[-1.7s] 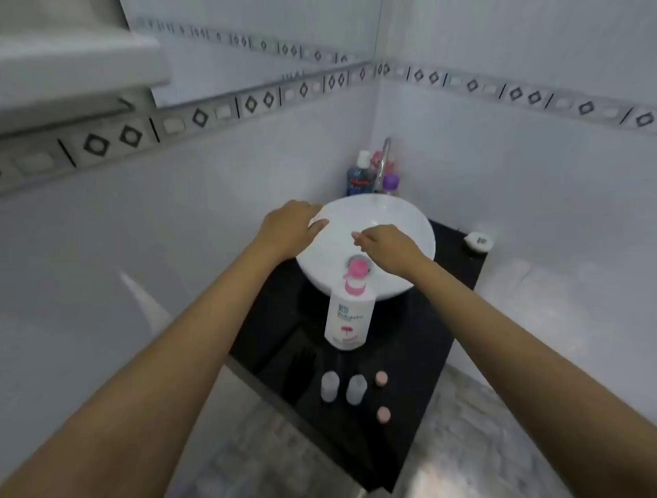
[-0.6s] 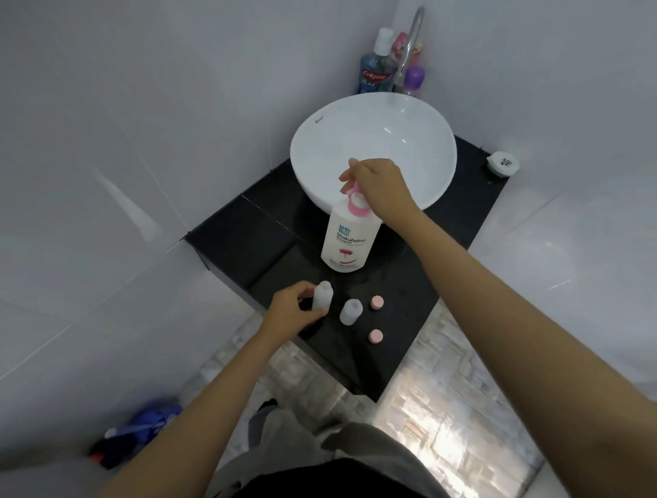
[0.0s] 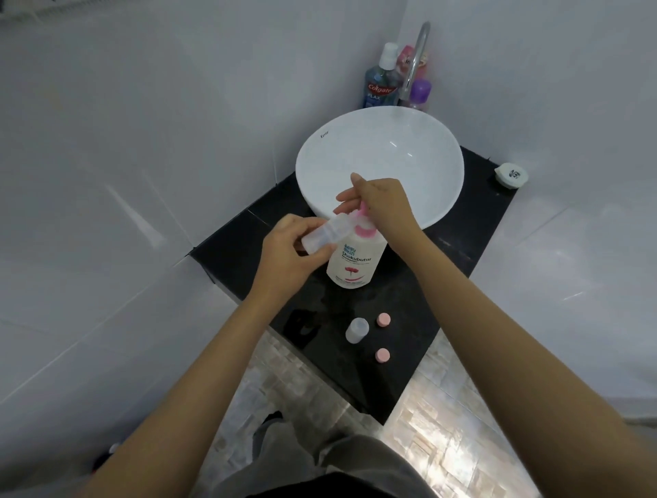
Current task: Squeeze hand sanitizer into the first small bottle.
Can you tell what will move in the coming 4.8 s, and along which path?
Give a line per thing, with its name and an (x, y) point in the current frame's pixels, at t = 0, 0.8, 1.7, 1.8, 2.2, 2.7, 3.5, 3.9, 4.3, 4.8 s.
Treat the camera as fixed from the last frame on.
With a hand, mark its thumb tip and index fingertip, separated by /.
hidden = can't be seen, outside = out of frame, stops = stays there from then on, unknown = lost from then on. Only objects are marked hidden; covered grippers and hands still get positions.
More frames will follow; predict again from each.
right hand: (353, 176)/(339, 203) (361, 171)/(341, 195) (363, 170)/(342, 193) (363, 170)/(342, 193) (363, 170)/(342, 193) (362, 172)/(342, 195) (360, 175)/(340, 197) (363, 182)/(339, 199) (365, 172)/(344, 190) (362, 174)/(344, 189)

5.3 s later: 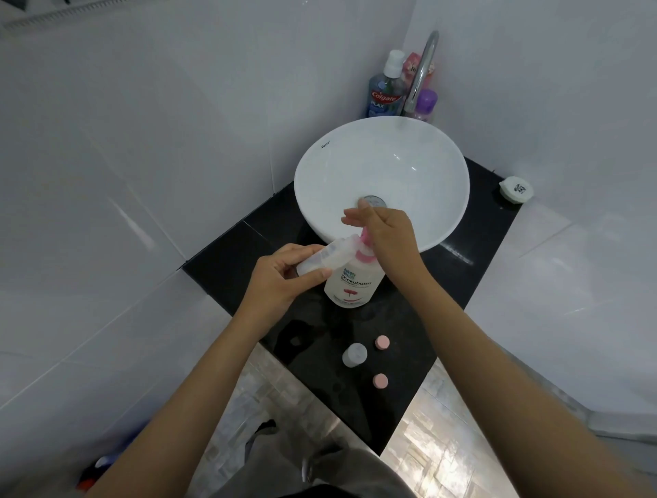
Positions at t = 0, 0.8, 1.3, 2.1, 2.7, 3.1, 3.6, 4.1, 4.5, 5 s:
small translucent plastic bottle: (326, 257) (327, 258) (326, 257) (326, 252) (326, 254) (325, 257) (329, 252) (319, 258) (322, 260) (322, 283)
left hand: (328, 270)/(330, 245) (330, 267)/(330, 246) (327, 267)/(329, 247) (326, 261)/(329, 241) (327, 264)/(329, 245) (325, 268)/(327, 245) (332, 265)/(332, 238) (322, 269)/(321, 244) (326, 270)/(326, 244) (326, 294)/(325, 268)
right hand: (364, 198)/(344, 211) (366, 208)/(343, 218) (365, 209)/(342, 219) (371, 201)/(345, 211) (370, 207)/(345, 215) (368, 209)/(343, 219) (378, 191)/(358, 201) (379, 199)/(362, 205) (383, 205)/(364, 213) (414, 223)/(398, 230)

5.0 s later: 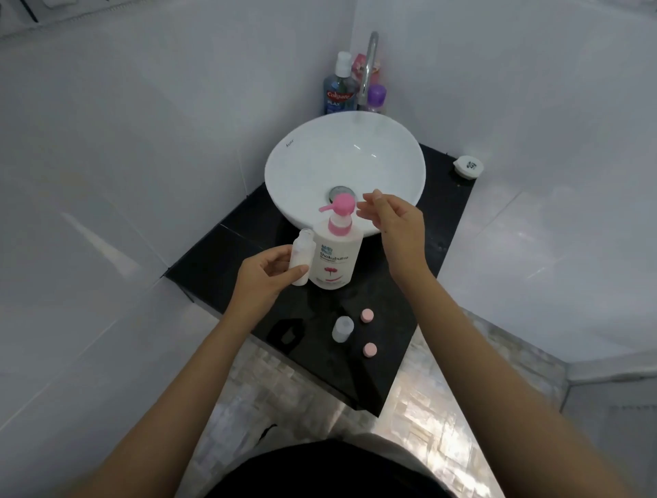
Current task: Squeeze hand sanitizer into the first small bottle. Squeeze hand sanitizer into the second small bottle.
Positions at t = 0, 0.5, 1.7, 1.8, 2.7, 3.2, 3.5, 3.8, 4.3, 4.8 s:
small translucent plastic bottle: (302, 257) (305, 299) hidden hidden (300, 315) stops
small translucent plastic bottle: (342, 329) (342, 329) (343, 323) (341, 309) (307, 228) (301, 221) (301, 223) (300, 220) stops
left hand: (308, 268)/(303, 244) (309, 311)/(306, 291) (347, 328)/(343, 313) (346, 315)/(340, 299) (320, 236)/(311, 215) (315, 225)/(307, 200) (317, 224)/(309, 204) (317, 221)/(308, 199) stops
right hand: (376, 192)/(362, 200) (384, 265)/(371, 269) (402, 258)/(385, 263) (397, 247)/(380, 253) (333, 176)/(319, 199) (337, 178)/(318, 199) (338, 186)/(316, 205) (337, 172)/(319, 191) (335, 177)/(317, 196) (336, 178)/(318, 194)

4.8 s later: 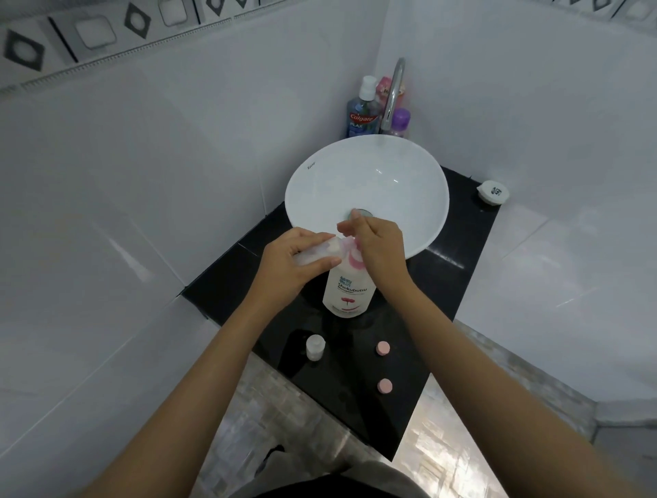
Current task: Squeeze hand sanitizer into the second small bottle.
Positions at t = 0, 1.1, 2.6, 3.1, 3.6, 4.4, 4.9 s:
small translucent plastic bottle: (319, 251) (320, 251) (320, 253) (320, 254) (322, 255) (311, 262) (331, 301)
left hand: (338, 255)/(333, 232) (339, 257)/(335, 231) (336, 258)/(333, 235) (336, 260)/(333, 236) (338, 264)/(331, 235) (325, 269)/(317, 243) (344, 310)/(338, 280)
right hand: (358, 211)/(339, 225) (362, 212)/(339, 226) (360, 219)/(337, 236) (360, 222)/(336, 240) (357, 208)/(340, 221) (370, 211)/(353, 224) (418, 249)/(398, 260)

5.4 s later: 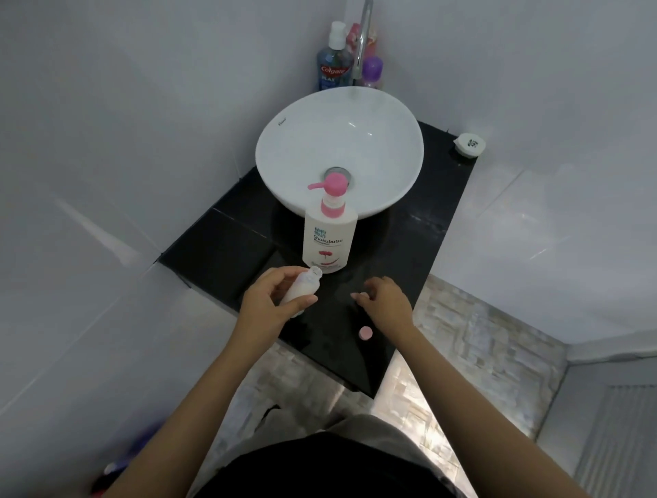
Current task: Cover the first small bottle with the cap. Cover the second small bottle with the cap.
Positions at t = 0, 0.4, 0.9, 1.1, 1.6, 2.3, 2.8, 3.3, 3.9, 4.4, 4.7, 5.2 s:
small translucent plastic bottle: (297, 303) (297, 303) (297, 303) (297, 303) (297, 303) (297, 303) (297, 303) (297, 303) (297, 303) (296, 301) (297, 300) (298, 284)
small translucent plastic bottle: (302, 289) (298, 294) (319, 292) (319, 292) (318, 285) (314, 286) (318, 289) (325, 289) (337, 301) (331, 307) stops
small pink cap: (361, 297) (357, 291) (349, 285) (350, 285) (353, 278) (349, 280) (351, 281) (353, 280) (343, 289) (336, 291) stops
left hand: (314, 297)/(310, 272) (312, 300)/(308, 271) (334, 298)/(335, 278) (335, 297)/(335, 276) (335, 289)/(337, 266) (332, 289)/(334, 266) (334, 291)/(337, 269) (341, 295)/(337, 269) (282, 293)/(283, 275) (293, 320)/(290, 286) (296, 314)/(295, 293) (304, 298)/(298, 277)
right hand: (354, 292)/(365, 288) (356, 287)/(360, 285) (350, 286)/(343, 270) (347, 273)/(351, 286) (351, 260)/(352, 271) (348, 265)/(348, 271) (349, 277)/(347, 278) (353, 270)/(347, 280) (342, 289)/(339, 275) (344, 300)/(345, 273) (363, 313)/(366, 292) (361, 329)/(364, 324)

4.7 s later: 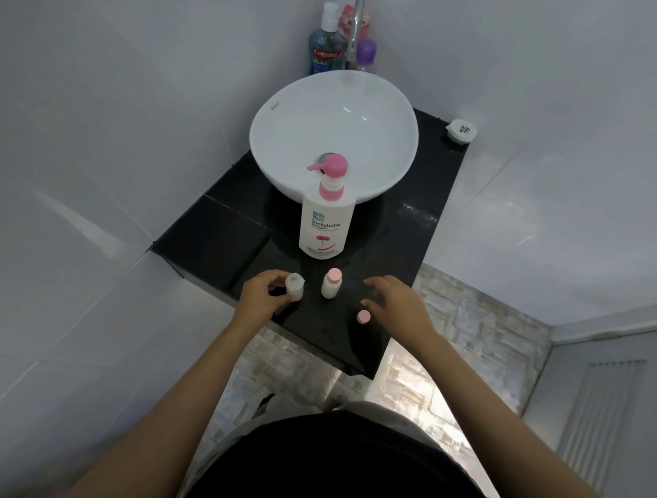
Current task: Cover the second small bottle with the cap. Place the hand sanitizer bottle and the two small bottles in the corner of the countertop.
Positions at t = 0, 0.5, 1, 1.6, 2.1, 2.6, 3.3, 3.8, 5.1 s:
small translucent plastic bottle: (295, 286) (297, 269) (316, 269) (327, 273) (327, 274) (325, 275) (328, 273) (322, 275) (305, 287)
small pink cap: (363, 316) (363, 316) (361, 243) (361, 263) (363, 262) (361, 263) (361, 260) (344, 255) (306, 277)
left hand: (295, 300)/(293, 279) (304, 282)/(297, 261) (317, 281)/(317, 256) (330, 284)/(332, 260) (331, 281)/(333, 255) (329, 283)/(331, 258) (333, 280)/(336, 258) (327, 284)/(323, 261) (287, 259)/(280, 234)
right hand: (362, 297)/(364, 276) (359, 313)/(362, 308) (362, 244)/(357, 226) (357, 248)/(358, 260) (362, 242)/(361, 260) (359, 264)/(353, 250) (357, 262)/(351, 259) (344, 260)/(348, 237) (371, 246)/(377, 235)

